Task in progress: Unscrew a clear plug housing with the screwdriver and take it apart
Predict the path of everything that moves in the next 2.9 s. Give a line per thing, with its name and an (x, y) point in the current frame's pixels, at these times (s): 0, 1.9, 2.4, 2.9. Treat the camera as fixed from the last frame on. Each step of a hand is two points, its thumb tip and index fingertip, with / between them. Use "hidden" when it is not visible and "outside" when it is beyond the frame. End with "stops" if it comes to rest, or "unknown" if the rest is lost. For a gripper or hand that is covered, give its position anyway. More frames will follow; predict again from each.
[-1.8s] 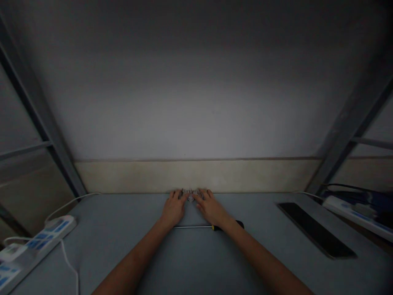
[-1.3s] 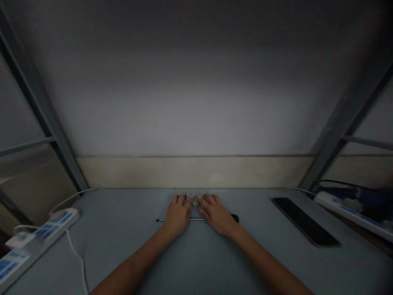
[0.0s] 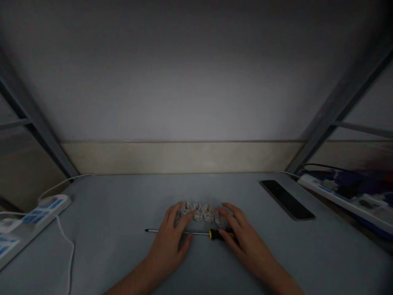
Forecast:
black and yellow screwdriver: (201, 234) hidden hidden (224, 164)
left hand: (186, 232)/(194, 212) (205, 281)/(203, 238) (203, 278)/(202, 238) (202, 276)/(203, 238)

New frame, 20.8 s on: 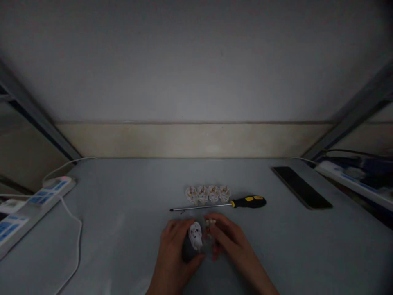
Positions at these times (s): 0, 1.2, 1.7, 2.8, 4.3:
clear plug housing: (209, 233) (214, 226) (223, 240) (223, 245) (220, 245)
brass plug pin: hidden hidden hidden (228, 231) (223, 219)
left hand: (192, 253)/(196, 222) (187, 249)/(193, 234) (231, 259)/(217, 222) (227, 259)/(219, 232) (228, 258)/(217, 231)
right hand: (208, 225)/(203, 220) (219, 220)/(210, 212) (230, 231)/(217, 217) (234, 232)/(235, 239) (234, 222)/(230, 220)

